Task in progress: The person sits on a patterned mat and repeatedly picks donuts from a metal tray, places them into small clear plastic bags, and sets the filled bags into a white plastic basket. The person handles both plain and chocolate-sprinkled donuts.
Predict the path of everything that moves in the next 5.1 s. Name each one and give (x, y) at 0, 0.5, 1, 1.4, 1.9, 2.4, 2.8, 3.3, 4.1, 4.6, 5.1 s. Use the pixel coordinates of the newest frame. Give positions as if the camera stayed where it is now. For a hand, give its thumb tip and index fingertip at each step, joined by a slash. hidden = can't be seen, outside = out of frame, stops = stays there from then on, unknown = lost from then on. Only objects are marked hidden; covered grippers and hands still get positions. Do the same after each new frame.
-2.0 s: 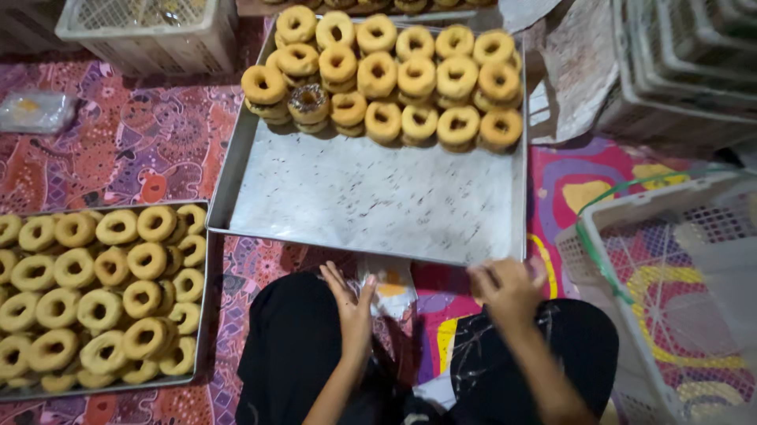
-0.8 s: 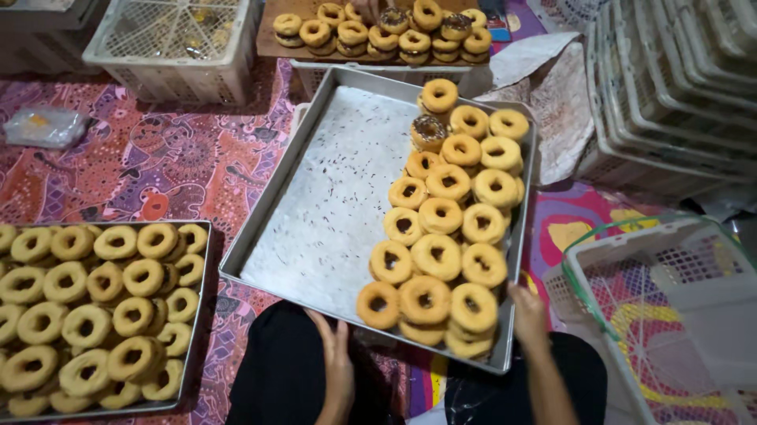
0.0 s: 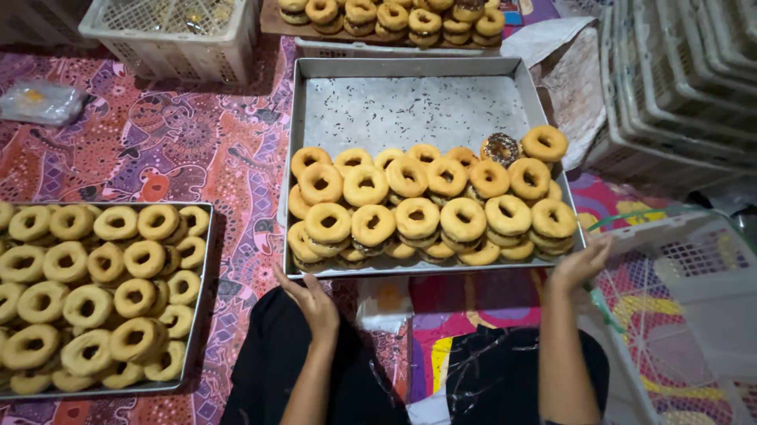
metal tray half filled with donuts: (423, 165) (426, 155) (423, 185) stops
chocolate-sprinkled donut: (462, 218) (462, 218) (462, 218) (462, 218) (462, 218) (462, 218) (462, 218) (462, 218) (439, 356) (427, 352) (443, 394)
small clear plastic bag: hidden hidden hidden hidden hidden hidden (378, 297) (384, 288) (396, 291) (423, 329) (442, 386)
left hand: (307, 274)/(276, 265) (293, 239)/(272, 228) (307, 260)/(284, 252) (377, 310)/(353, 287) (374, 309)/(355, 284) (381, 324)/(361, 284) (381, 325)/(367, 283) (362, 290)/(359, 276) (384, 270)/(412, 269) (433, 331)/(435, 314) (435, 365)/(437, 350)
right hand: (605, 238)/(613, 229) (575, 229)/(579, 222) (559, 253)/(575, 247) (440, 314)/(457, 296) (404, 300)/(416, 284) (384, 329)/(408, 287) (375, 288)/(373, 284) (388, 332)/(382, 305) (465, 343)/(440, 327) (440, 363)/(449, 323) (462, 356)/(456, 346)

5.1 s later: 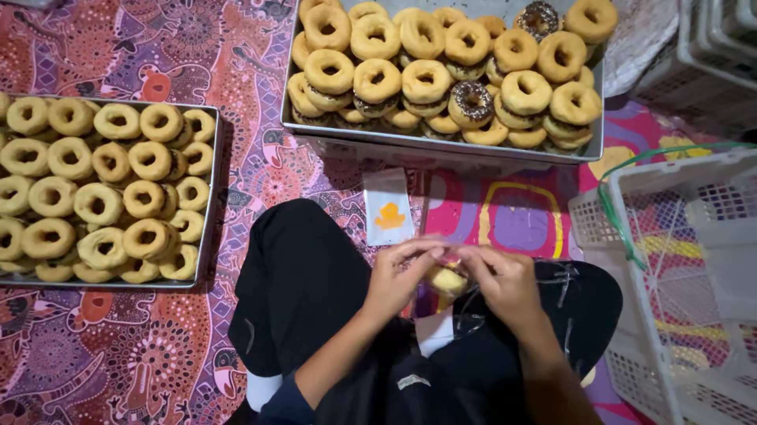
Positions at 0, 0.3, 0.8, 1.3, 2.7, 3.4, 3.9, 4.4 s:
chocolate-sprinkled donut: (447, 279) (452, 321) (395, 312) (299, 257) (461, 198) stops
chocolate-sprinkled donut: (525, 92) (525, 92) (525, 92) (525, 92) (525, 92) (477, 216) (449, 239) (450, 254)
small clear plastic bag: (447, 272) (452, 313) (394, 306) (298, 252) (461, 198) stops
small clear plastic bag: hidden hidden hidden hidden (392, 205) (412, 186) (440, 214) (452, 250)
left hand: (440, 255)/(443, 241) (444, 292)/(455, 291) (392, 283)/(417, 265) (285, 286)/(283, 286) (365, 193)/(377, 193) (391, 165)/(418, 155) (452, 212)/(449, 185) (447, 250)/(440, 225)
right hand: (470, 246)/(465, 236) (472, 280)/(473, 276) (405, 323)/(395, 294) (327, 266)/(328, 263) (389, 238)/(381, 218) (513, 215)/(483, 197) (472, 252)/(473, 218) (485, 244)/(480, 239)

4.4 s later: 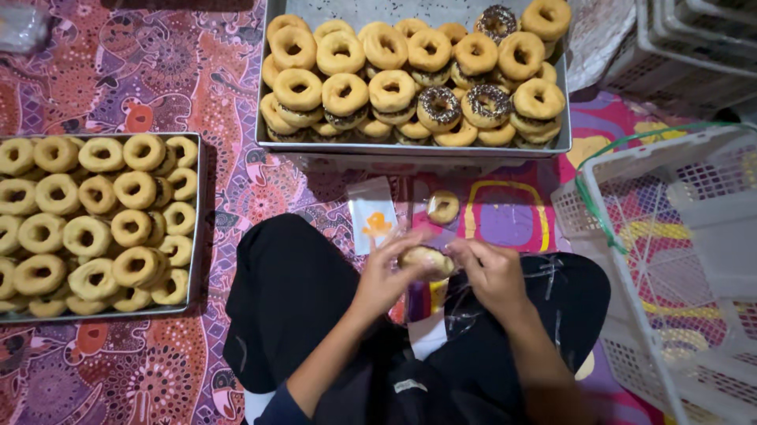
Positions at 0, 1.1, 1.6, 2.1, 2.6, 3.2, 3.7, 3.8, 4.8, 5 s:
chocolate-sprinkled donut: (426, 262) (413, 331) (290, 251) (426, 206) (444, 203) stops
chocolate-sprinkled donut: (538, 99) (538, 99) (538, 99) (538, 99) (538, 99) (538, 99) (545, 107) (535, 155) (437, 276) (434, 277)
small clear plastic bag: (426, 257) (415, 325) (289, 249) (426, 207) (444, 205) stops
small clear plastic bag: hidden hidden hidden hidden (371, 206) (359, 216) (379, 194) (384, 193) (435, 262) (433, 270)
left hand: (421, 258)/(415, 234) (408, 299)/(426, 286) (278, 285)/(275, 282) (350, 254)/(336, 226) (369, 239)/(358, 197) (333, 209)/(350, 205) (352, 189)/(380, 184) (359, 186)/(388, 180) (419, 240)/(422, 230) (427, 258)/(439, 259)
right hand: (456, 250)/(452, 245) (411, 325)/(406, 311) (327, 268)/(323, 269) (426, 220)/(438, 213) (372, 205)/(373, 197) (377, 241)/(370, 227) (545, 139)/(548, 123) (539, 169)/(533, 151) (449, 244)/(446, 238) (454, 271)/(446, 249)

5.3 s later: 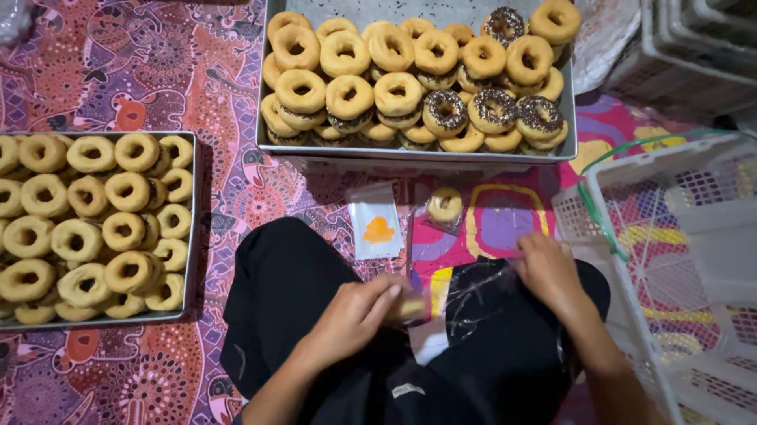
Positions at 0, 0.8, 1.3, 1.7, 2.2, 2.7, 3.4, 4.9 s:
chocolate-sprinkled donut: hidden hidden (442, 212) (493, 237) (593, 210) hidden hidden hidden
chocolate-sprinkled donut: (445, 205) (445, 205) (443, 207) (507, 241) (601, 206) hidden hidden hidden
chocolate-sprinkled donut: (406, 307) (301, 275) (444, 201) (517, 249) (608, 204) hidden hidden hidden
small clear plastic bag: hidden hidden (441, 214) (493, 237) (593, 210) hidden hidden hidden
small clear plastic bag: (445, 208) (445, 208) (443, 208) (505, 242) (601, 207) hidden hidden hidden
small clear plastic bag: (406, 305) (301, 274) (444, 202) (517, 249) (608, 204) hidden hidden hidden
left hand: (408, 300)/(420, 301) (285, 298)/(281, 294) (424, 209)/(423, 199) (479, 270)/(479, 244) (436, 288)/(436, 269) (379, 233)/(377, 215) (336, 218)/(338, 208) (362, 234)/(344, 201)
right hand: (507, 281)/(505, 253) (334, 282)/(331, 281) (445, 212)/(451, 209) (522, 250)/(524, 216) (581, 199)/(631, 187) (446, 237)/(439, 238) (497, 207)/(505, 205) (357, 221)/(364, 219)

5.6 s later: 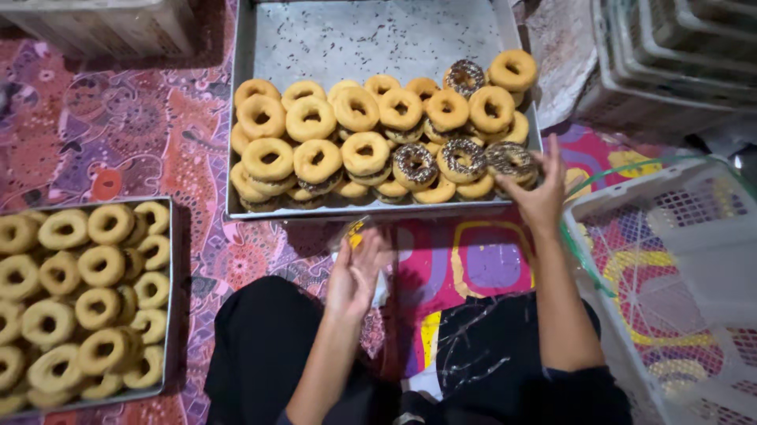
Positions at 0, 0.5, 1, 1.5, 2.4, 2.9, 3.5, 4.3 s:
chocolate-sprinkled donut: (512, 164) (431, 278) (422, 290) (441, 364) (276, 336) (423, 251) (431, 252) (431, 252)
chocolate-sprinkled donut: (461, 159) (461, 159) (461, 159) (461, 159) (461, 159) (461, 159) (461, 159) (461, 238)
small clear plastic bag: (360, 244) (405, 262) (422, 295) (448, 362) (274, 336) (423, 252) (431, 254) (431, 254)
small clear plastic bag: hidden hidden hidden hidden hidden hidden (352, 251) (371, 241)
left hand: (342, 242)/(366, 234) (397, 258)/(406, 243) (414, 281)/(405, 263) (423, 356)/(429, 353) (260, 363)/(257, 359) (351, 283)/(336, 257) (348, 273)/(329, 234) (347, 231)/(382, 220)
right hand: (500, 179)/(562, 135) (433, 311)/(492, 248) (445, 299)/(440, 286) (474, 324)/(479, 317) (308, 328)/(307, 331) (425, 253)/(438, 248) (344, 257)/(346, 250) (455, 260)/(528, 196)

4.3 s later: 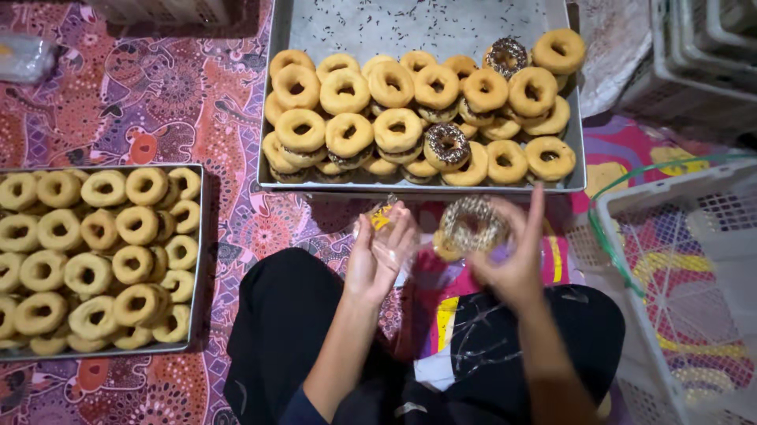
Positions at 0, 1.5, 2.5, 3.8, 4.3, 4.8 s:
chocolate-sprinkled donut: (473, 227) (409, 366) (339, 331) (446, 244) stops
small clear plastic bag: (383, 227) (410, 367) (337, 329) (446, 246) stops
small clear plastic bag: hidden (383, 242) (383, 242) (419, 283) (395, 288) (369, 272)
left hand: (360, 216)/(395, 207) (413, 361)/(430, 362) (322, 350)/(316, 334) (403, 255)/(407, 275) (404, 267)/(387, 282) (338, 245)/(358, 236)
right hand: (467, 246)/(543, 184) (504, 308)/(508, 271) (361, 326)/(364, 311) (434, 288)/(445, 275) (399, 314)/(401, 300) (410, 284)/(408, 261)

